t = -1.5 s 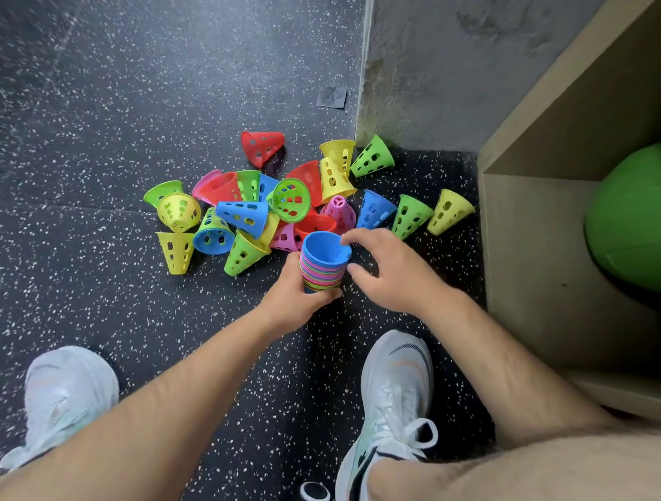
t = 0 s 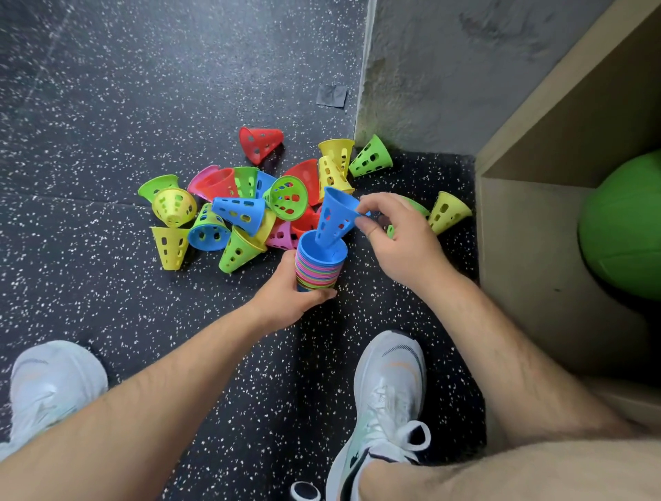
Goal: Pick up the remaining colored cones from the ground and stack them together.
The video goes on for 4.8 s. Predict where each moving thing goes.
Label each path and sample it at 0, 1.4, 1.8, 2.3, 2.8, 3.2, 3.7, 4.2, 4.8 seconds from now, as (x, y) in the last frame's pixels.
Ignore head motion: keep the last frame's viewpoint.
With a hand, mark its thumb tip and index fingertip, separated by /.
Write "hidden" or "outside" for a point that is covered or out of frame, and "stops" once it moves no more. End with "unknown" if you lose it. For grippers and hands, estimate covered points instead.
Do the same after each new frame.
stack of colored cones: (319, 263) (322, 261) (319, 263) (320, 260) (332, 264) (329, 263) (314, 265) (299, 268) (307, 262)
blue cone: (337, 216) (325, 246) (318, 249) hidden hidden hidden hidden hidden hidden
green cone: (412, 211) (384, 219) (331, 226) (324, 242) (344, 247) (341, 247) hidden hidden hidden
yellow cone: (447, 212) (447, 212) (447, 212) (447, 212) (445, 213) (409, 202) (308, 243) (294, 251) (303, 242)
red cone: (306, 221) (306, 221) (306, 221) (306, 221) (306, 221) (306, 221) (306, 221) (305, 222) (327, 204)
left hand: (336, 294)/(312, 254) (335, 293)/(313, 255) (333, 291)/(312, 254) (332, 291)/(313, 255) (343, 296)/(324, 256) (342, 296)/(322, 254) (330, 297)/(307, 260) (320, 297)/(292, 262) (321, 293)/(299, 260)
right hand: (361, 220)/(357, 214) (402, 219)/(396, 218) (349, 223)/(344, 219) (360, 227)/(358, 212) (448, 213)/(465, 195) (428, 204)/(425, 209) (329, 247)/(325, 247) (323, 233)/(314, 219) (338, 202)/(334, 196)

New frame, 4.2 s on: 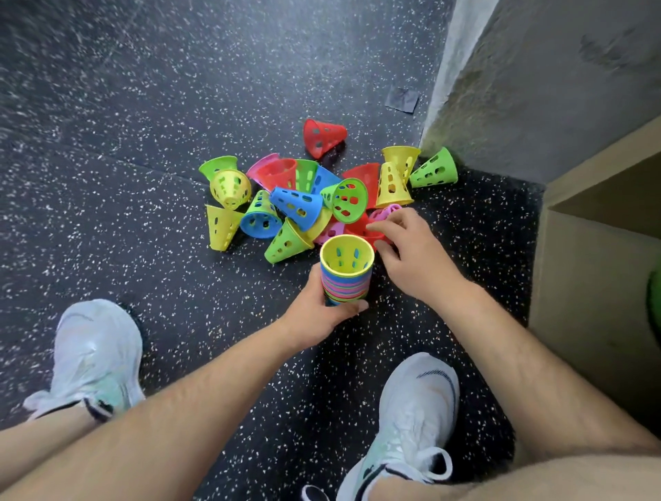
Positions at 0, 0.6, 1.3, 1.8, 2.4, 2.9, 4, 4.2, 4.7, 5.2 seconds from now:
stack of colored cones: (346, 273) (354, 267) (360, 265) (355, 261) (360, 264) (361, 266) (335, 269) (329, 263) (329, 258) (320, 252)
red cone: (364, 228) (399, 216) (365, 246) (360, 241) (365, 243) (365, 245) hidden hidden hidden hidden
pink cone with red cone inside: (386, 214) (386, 214) (386, 214) (395, 226) (410, 263) (398, 213) (348, 259) (342, 250) (341, 242) hidden
green cone: (345, 199) (345, 199) (345, 199) (345, 199) (345, 199) (345, 199) (345, 199) (345, 193) (368, 184) (326, 230)
left hand: (363, 306)/(339, 265) (365, 302)/(346, 264) (369, 304)/(351, 265) (368, 298)/(350, 262) (368, 302)/(353, 263) (370, 302)/(354, 262) (348, 300)/(331, 261) (344, 295)/(323, 256) (340, 291)/(320, 251) (336, 284)/(313, 250)
right hand: (379, 242)/(372, 226) (410, 216)/(406, 209) (403, 239)/(397, 225) (400, 224)/(406, 223) (409, 256)/(415, 249) (417, 220)/(412, 218) (340, 224)/(333, 222) (334, 221)/(327, 218) (390, 190)/(384, 165) (355, 244)/(342, 235)

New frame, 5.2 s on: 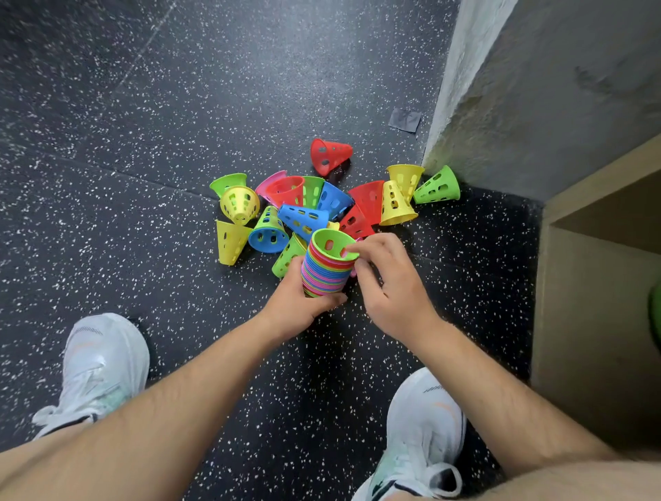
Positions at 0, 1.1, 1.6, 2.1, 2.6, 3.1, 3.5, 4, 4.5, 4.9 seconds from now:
stack of colored cones: (327, 267) (330, 268) (328, 266) (343, 264) (356, 257) (359, 259) stops
pink cone: hidden (378, 218) (333, 245) (353, 246) (365, 240) (362, 247) hidden hidden hidden hidden
yellow cone: (396, 205) (396, 205) (396, 205) (396, 203) (403, 219) (389, 225) (374, 235) stops
green cone: (438, 186) (438, 186) (438, 186) (438, 186) (438, 186) (438, 186) (438, 186) (420, 235) (427, 220) (406, 214)
left hand: (343, 298)/(320, 264) (345, 303)/(322, 269) (345, 302)/(322, 267) (352, 299)/(334, 262) (363, 292)/(344, 257) (368, 293)/(349, 254) stops
right hand: (363, 260)/(350, 250) (406, 224)/(399, 211) (354, 255)/(350, 245) (402, 222)/(403, 203) (413, 219)/(415, 210) (411, 221)/(406, 206) (392, 242)/(387, 230) (419, 243)/(422, 228) (443, 226)/(439, 209) (421, 215)/(417, 202)

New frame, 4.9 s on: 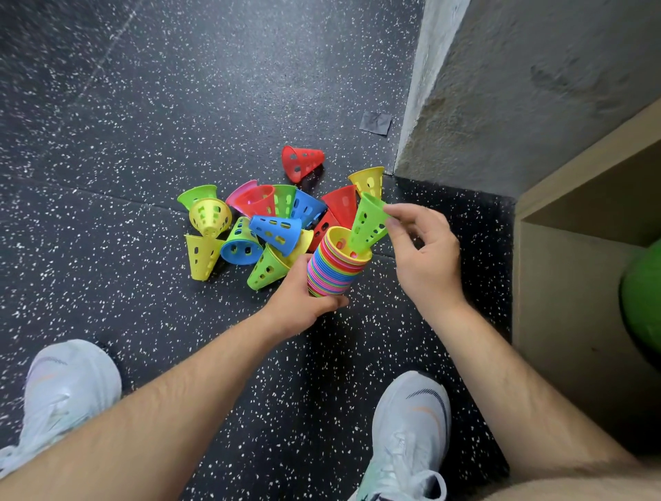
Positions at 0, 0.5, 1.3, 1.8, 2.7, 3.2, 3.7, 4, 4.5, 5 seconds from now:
stack of colored cones: (337, 265) (333, 260) (332, 258) (328, 261) (314, 266) (314, 265) (312, 265) (314, 264) (258, 299) (267, 291)
green cone: (369, 223) (343, 239) (343, 234) (336, 238) hidden hidden hidden hidden hidden hidden
yellow cone: (369, 182) (369, 182) (371, 200) (358, 181) (315, 246) (315, 246) hidden hidden hidden hidden
red cone: (324, 225) (324, 225) (324, 225) (324, 225) (347, 239) (351, 198) (311, 240) (317, 240) (263, 277) (269, 269)
red cone: (342, 204) (342, 204) (342, 204) (342, 204) (342, 204) (342, 204) (342, 204) (342, 204) (340, 210) (316, 199)
left hand: (346, 300)/(325, 262) (345, 296)/(321, 259) (342, 295)/(323, 261) (338, 298)/(319, 264) (334, 302)/(303, 266) (331, 303)/(304, 269) (331, 302)/(302, 267) (333, 300)/(305, 266) (279, 336)/(251, 305) (289, 328)/(258, 297)
right hand: (391, 221)/(386, 208) (372, 236)/(359, 224) (379, 197)/(377, 188) (379, 182)/(376, 177) (337, 255)/(348, 244) (379, 203)/(374, 195) (333, 255)/(327, 241) (343, 235)/(338, 220) (343, 210)/(343, 191) (330, 201)/(330, 206)

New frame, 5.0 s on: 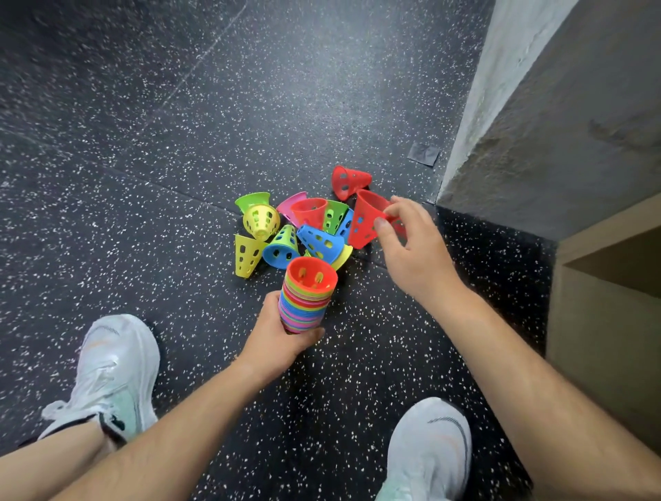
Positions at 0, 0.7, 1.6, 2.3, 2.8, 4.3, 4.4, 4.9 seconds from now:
stack of colored cones: (307, 296) (292, 311) (257, 292) (266, 283) (266, 295) (271, 283) (269, 285) (263, 277)
red cone: (369, 217) (294, 292) (257, 274) (268, 263) (266, 286) hidden hidden hidden
blue cone with yellow cone inside: (322, 244) (322, 244) (322, 245) (318, 224) (260, 258) (273, 261) (264, 261) hidden
green cone with yellow cone inside: (306, 273) (306, 273) (306, 273) (306, 273) (306, 273) (269, 213) (260, 237) (265, 252)
left hand: (322, 335)/(298, 301) (313, 353)/(284, 313) (277, 331)/(250, 300) (283, 321)/(258, 286) (283, 327)/(256, 291) (282, 322)/(258, 287) stops
right hand: (381, 220)/(380, 225) (295, 317)/(301, 278) (337, 240)/(353, 265) (340, 226)/(334, 228) (287, 261)/(277, 251) (303, 211)/(295, 197) (290, 229)/(278, 213) (298, 251)/(292, 243)

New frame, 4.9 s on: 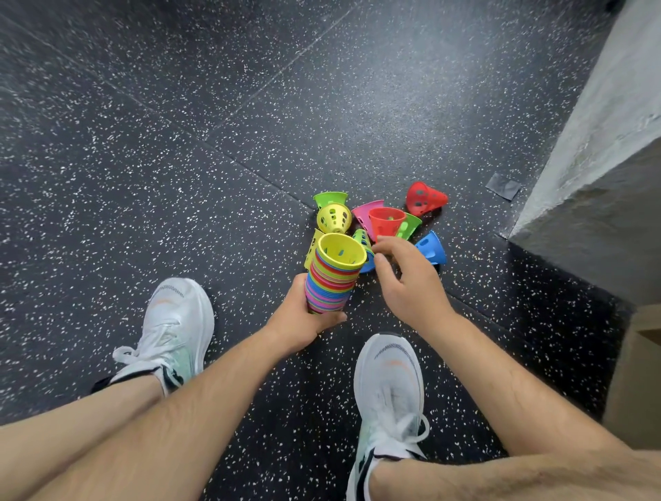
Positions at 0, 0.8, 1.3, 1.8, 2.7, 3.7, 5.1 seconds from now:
stack of colored cones: (334, 275) (335, 278) (339, 280) (325, 275) (304, 276) (318, 265) (317, 267)
green cone with blue cone inside: (365, 251) (389, 255) (370, 232) (330, 251) (300, 244) hidden hidden
yellow cone: (313, 248) (313, 248) (313, 248) (313, 248) (355, 273) (321, 229) (318, 234)
green cone: (330, 198) (330, 198) (330, 198) (330, 198) (330, 198) (330, 198) (323, 182)
left hand: (343, 318)/(322, 283) (341, 323)/(321, 286) (349, 321)/(326, 281) (334, 322)/(314, 289) (329, 314)/(306, 286) (339, 302)/(315, 279) (337, 306)/(312, 282)
right hand: (379, 258)/(373, 249) (372, 276)/(397, 248) (375, 232)/(379, 210) (370, 251)/(362, 250) (362, 265)/(357, 260) (354, 212)/(346, 210) (344, 175)/(339, 175)

